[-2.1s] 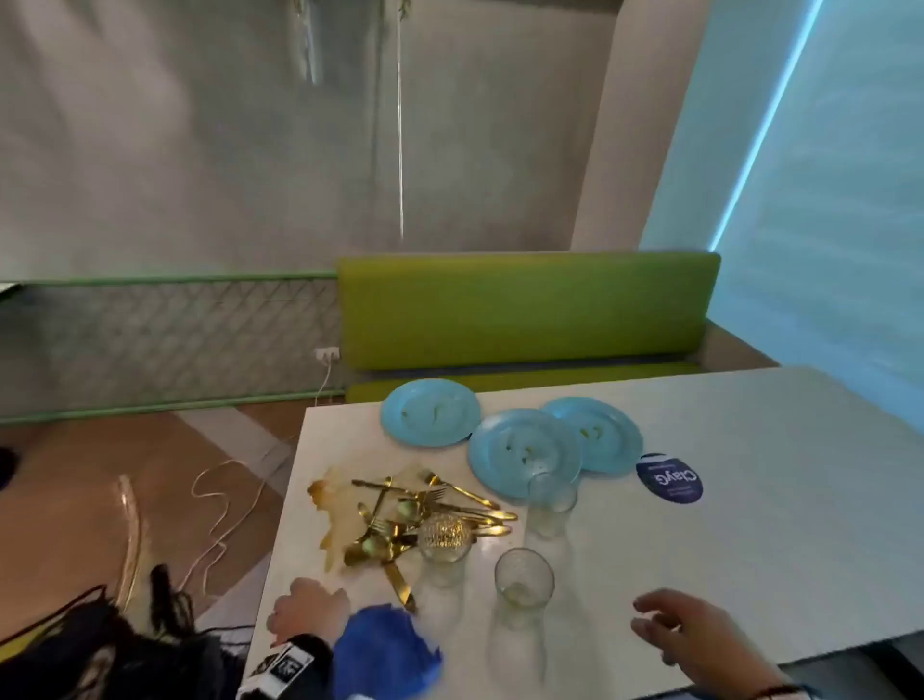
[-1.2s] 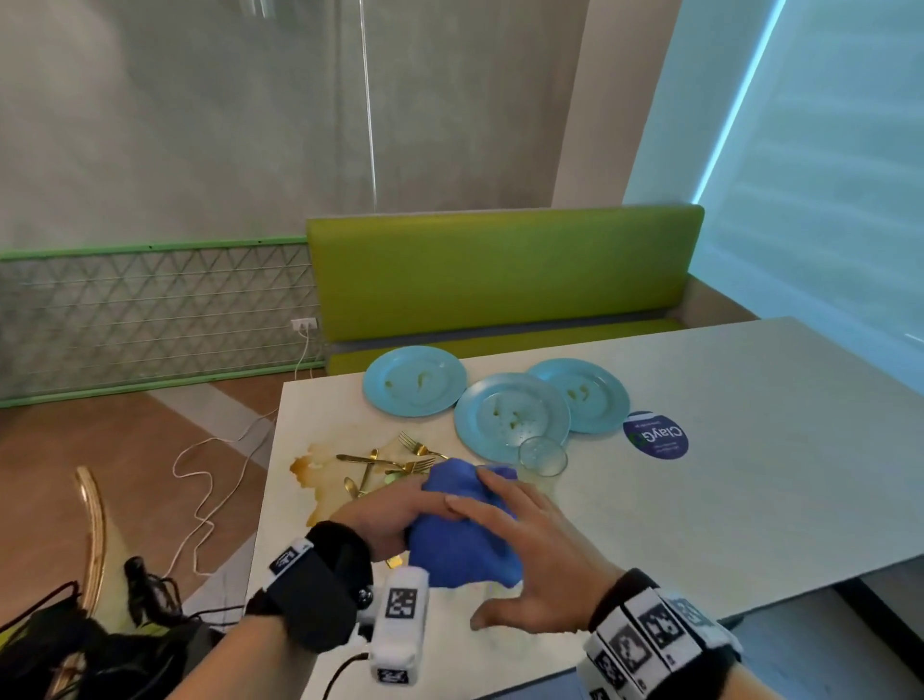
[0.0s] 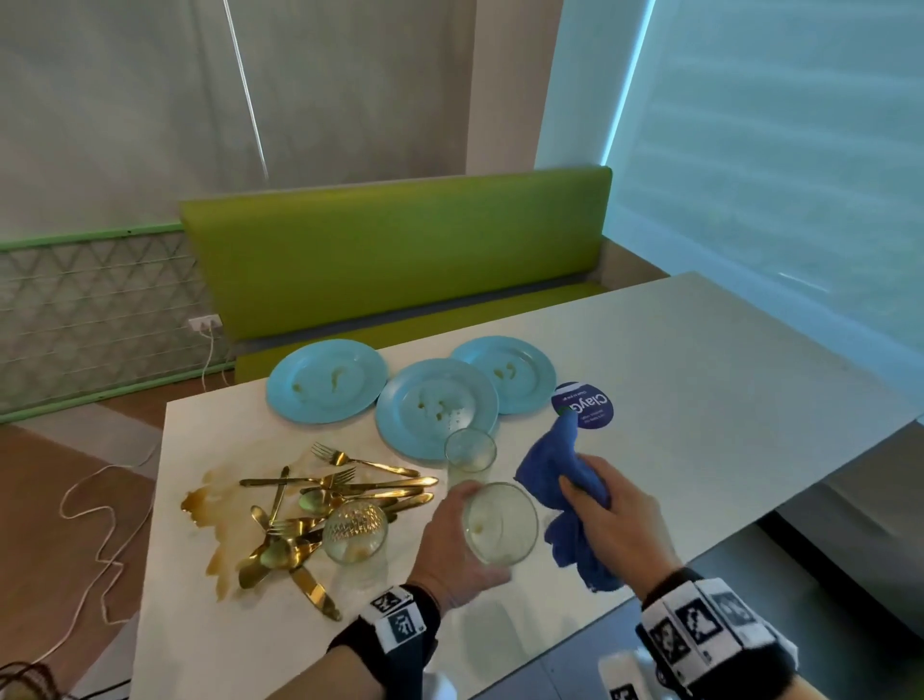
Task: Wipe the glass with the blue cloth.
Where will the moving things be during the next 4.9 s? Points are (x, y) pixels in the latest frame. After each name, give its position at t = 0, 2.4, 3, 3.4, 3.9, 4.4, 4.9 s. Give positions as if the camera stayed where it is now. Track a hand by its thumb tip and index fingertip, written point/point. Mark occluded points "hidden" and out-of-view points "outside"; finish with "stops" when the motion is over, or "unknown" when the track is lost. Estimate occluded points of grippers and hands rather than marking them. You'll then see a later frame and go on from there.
blue cloth: (566, 498) (555, 533) (564, 517) (557, 525) (540, 509) (504, 468) (466, 454)
clear drinking glass: (497, 527) (522, 551) (480, 550) (477, 553) stops
clear drinking glass: (357, 538) (357, 538) (357, 538) (357, 538) (356, 537) (394, 490) (446, 460)
left hand: (520, 572)/(488, 490) (515, 604)/(540, 528) (504, 596)/(472, 512) (505, 609)/(434, 534) (407, 562)/(323, 535) (415, 518)/(384, 458) (442, 496)/(465, 434)
right hand: (563, 478)/(551, 475) (515, 575)/(500, 578) (599, 537)/(574, 512) (588, 538)/(574, 518) (535, 485)/(528, 501) (497, 442)/(495, 445) (495, 538)/(467, 509)

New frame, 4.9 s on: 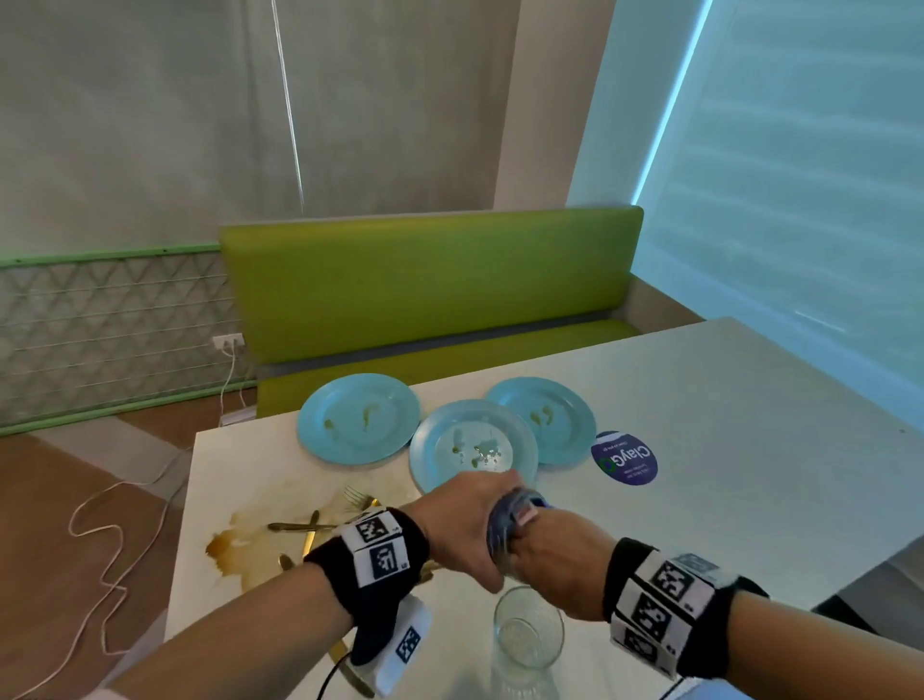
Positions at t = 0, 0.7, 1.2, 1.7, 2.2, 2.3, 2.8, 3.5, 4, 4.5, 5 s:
blue cloth: (515, 517) (524, 597) (527, 619) (548, 528) (567, 534) (575, 527) (615, 493) (627, 485) (615, 487) (511, 418) (543, 515)
clear drinking glass: (502, 528) (500, 564) (505, 588) (447, 566) (450, 662) (452, 663) stops
clear drinking glass: (511, 516) (511, 516) (511, 516) (511, 516) (511, 516) (511, 516) (511, 516) (511, 513) (507, 507) (513, 501) (522, 492)
left hand: (501, 572)/(523, 500) (497, 600)/(523, 528) (497, 627)/(520, 549) (469, 620)/(446, 524) outside/(449, 617) outside/(449, 617) (462, 527)/(454, 480) (510, 551)/(502, 469) (505, 542)/(509, 485) (519, 485)/(525, 446) (519, 532)/(544, 458)
right hand: (557, 623)/(525, 587) (524, 607)/(500, 600) (514, 642)/(485, 628) (578, 541)/(553, 519) (569, 493)/(548, 499) (584, 497)/(554, 496) (621, 457)/(599, 459) (624, 458)/(611, 464) (607, 464)/(601, 462) (526, 472)/(494, 455) (543, 521)/(516, 503)

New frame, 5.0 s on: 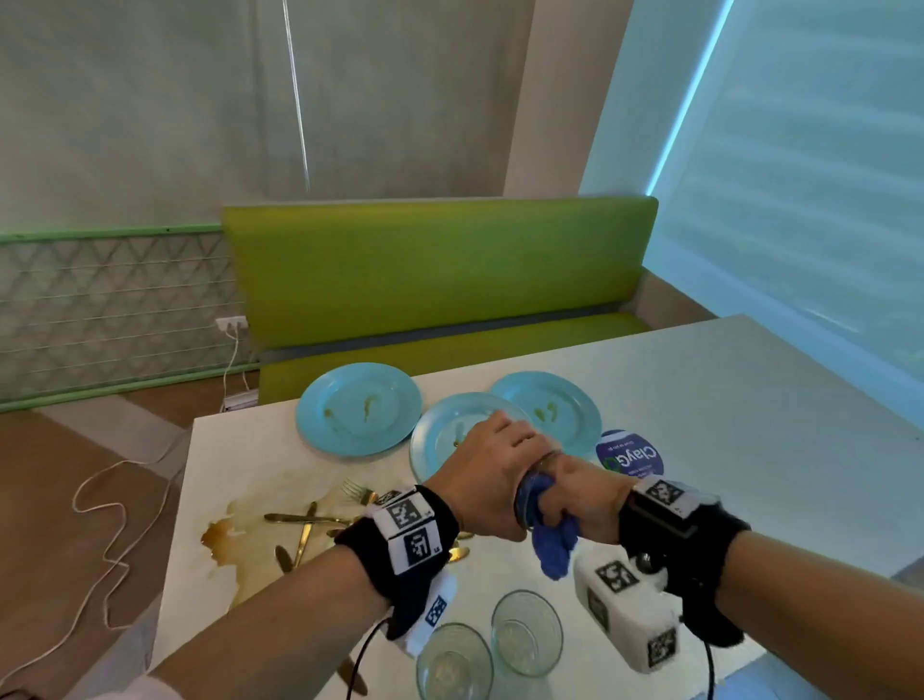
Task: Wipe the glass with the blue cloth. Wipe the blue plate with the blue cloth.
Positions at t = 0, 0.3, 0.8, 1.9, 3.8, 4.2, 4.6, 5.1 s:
blue cloth: (547, 522) (538, 477) (542, 490) (598, 479) (532, 418) (532, 391) (522, 378) (385, 339)
clear drinking glass: (525, 497) (524, 495) (528, 506) (464, 536) (462, 557) stops
light blue plate: (358, 408) (358, 408) (358, 408) (358, 408) (358, 408) (360, 406) (350, 397) (415, 366)
left hand: (521, 537)/(549, 461) (521, 543)/(555, 472) (514, 553)/(552, 492) (472, 594)/(470, 501) (372, 435)/(362, 435) (343, 431)/(337, 436) (326, 408)/(327, 397) (332, 336)/(362, 332)
right hand: (547, 529)/(519, 508) (555, 555)/(534, 526) (522, 519)/(498, 519) (626, 483)/(596, 450) (535, 382)/(521, 390) (527, 361)/(523, 372) (522, 350)/(512, 344) (346, 389)/(359, 357)

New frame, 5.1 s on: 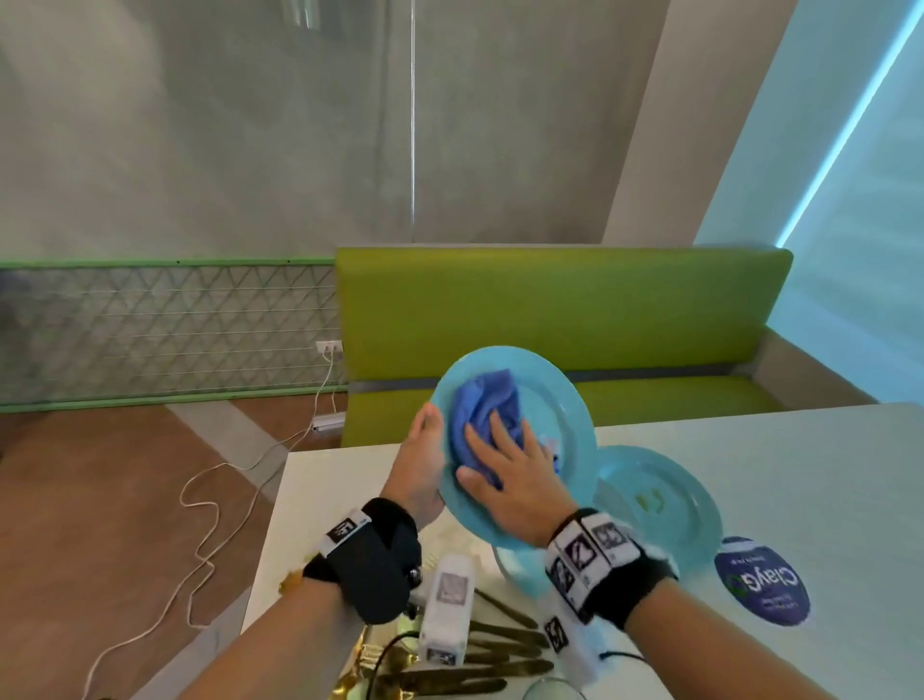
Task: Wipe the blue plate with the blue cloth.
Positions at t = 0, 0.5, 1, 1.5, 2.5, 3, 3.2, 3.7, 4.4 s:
blue cloth: (488, 419) (476, 432) (471, 445) (468, 462) (477, 414) (497, 390) (512, 502) (633, 454) (649, 475)
light blue plate: (514, 445) (531, 437) (514, 412) (505, 405) (517, 413) (543, 457) (481, 431) (429, 468) (424, 480)
left hand: (432, 406)/(461, 403) (442, 406)/(472, 402) (423, 386)/(465, 384) (416, 376)/(468, 380) (437, 373)/(488, 378) (461, 403)/(491, 401) (398, 400)/(441, 398) (385, 485)/(388, 474) (419, 486)/(390, 484)
right hand: (444, 476)/(456, 430) (500, 481)/(469, 449) (497, 492)/(463, 464) (499, 509)/(446, 471) (496, 468)/(457, 417) (533, 448)/(485, 397) (566, 535)/(497, 480) (642, 438)/(625, 400) (653, 455)/(637, 417)

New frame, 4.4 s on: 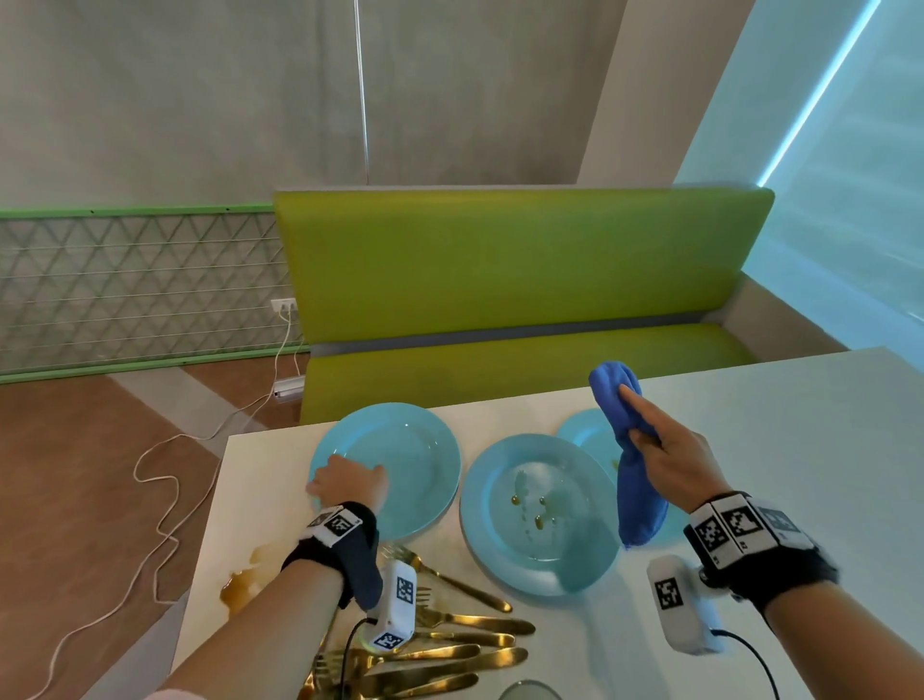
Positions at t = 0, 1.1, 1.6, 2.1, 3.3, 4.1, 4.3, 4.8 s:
blue cloth: (631, 453) (676, 492) (529, 447) (524, 463) (595, 369) (486, 459) (560, 462) (580, 411)
light blue plate: (540, 514) (547, 481) (547, 402) (543, 420) (541, 451) (533, 438) (503, 447) (470, 471)
left hand: (377, 470)/(345, 468) (504, 459)/(504, 453) (446, 338)/(482, 349) (453, 355)/(493, 357) (459, 387)/(499, 388) (441, 371)/(482, 383) (423, 377)/(457, 372) (389, 433)/(415, 429)
right hand: (636, 430)/(619, 388) (673, 462)/(666, 419) (550, 500)/(504, 463) (556, 517)/(498, 462) (610, 434)/(586, 359) (515, 516)/(477, 448) (610, 521)/(526, 472) (594, 414)/(572, 373)

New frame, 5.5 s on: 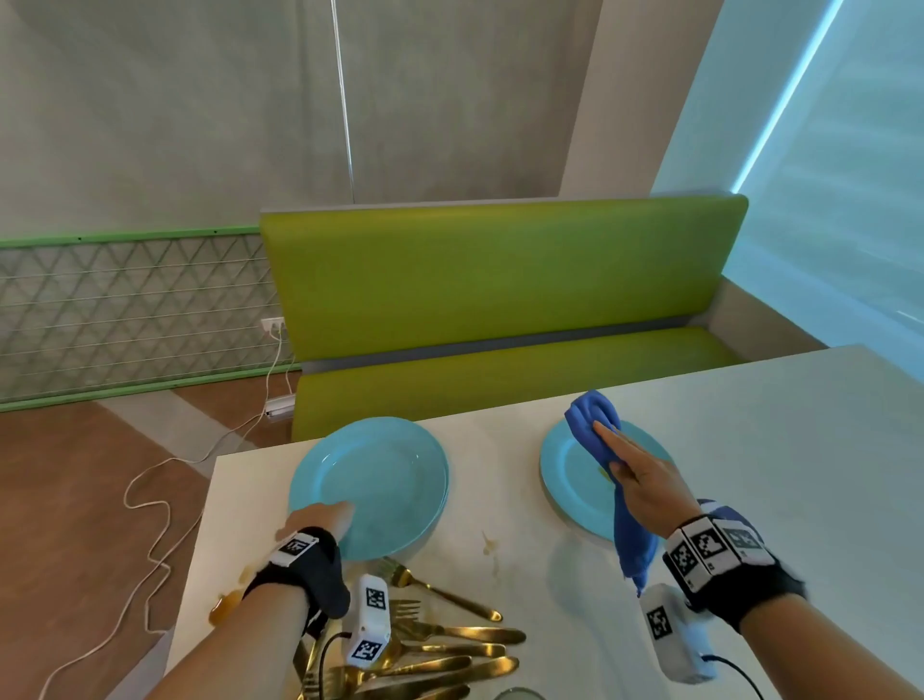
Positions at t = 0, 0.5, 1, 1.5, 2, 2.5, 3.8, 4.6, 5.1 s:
blue cloth: (614, 476) (693, 518) (722, 551) (585, 395) (556, 362) (577, 365) (513, 443) (513, 494) (516, 503)
light blue plate: (605, 478) (605, 478) (605, 461) (586, 434) (552, 450) (526, 438) (482, 426) (375, 455) (354, 499)
left hand: (350, 502)/(339, 514) (544, 480)/(531, 486) (558, 459)/(562, 460) (500, 370)/(532, 380) (452, 380)/(491, 381) (424, 367)/(459, 366) (390, 364)/(421, 353) (290, 441)/(314, 440) (323, 518)/(300, 527)
right hand: (616, 462)/(599, 422) (695, 491)/(689, 455) (717, 522)/(714, 486) (577, 433)/(565, 381) (555, 418)/(538, 359) (587, 421)/(559, 366) (539, 501)/(479, 448) (513, 469)/(504, 423) (507, 477)/(510, 431)

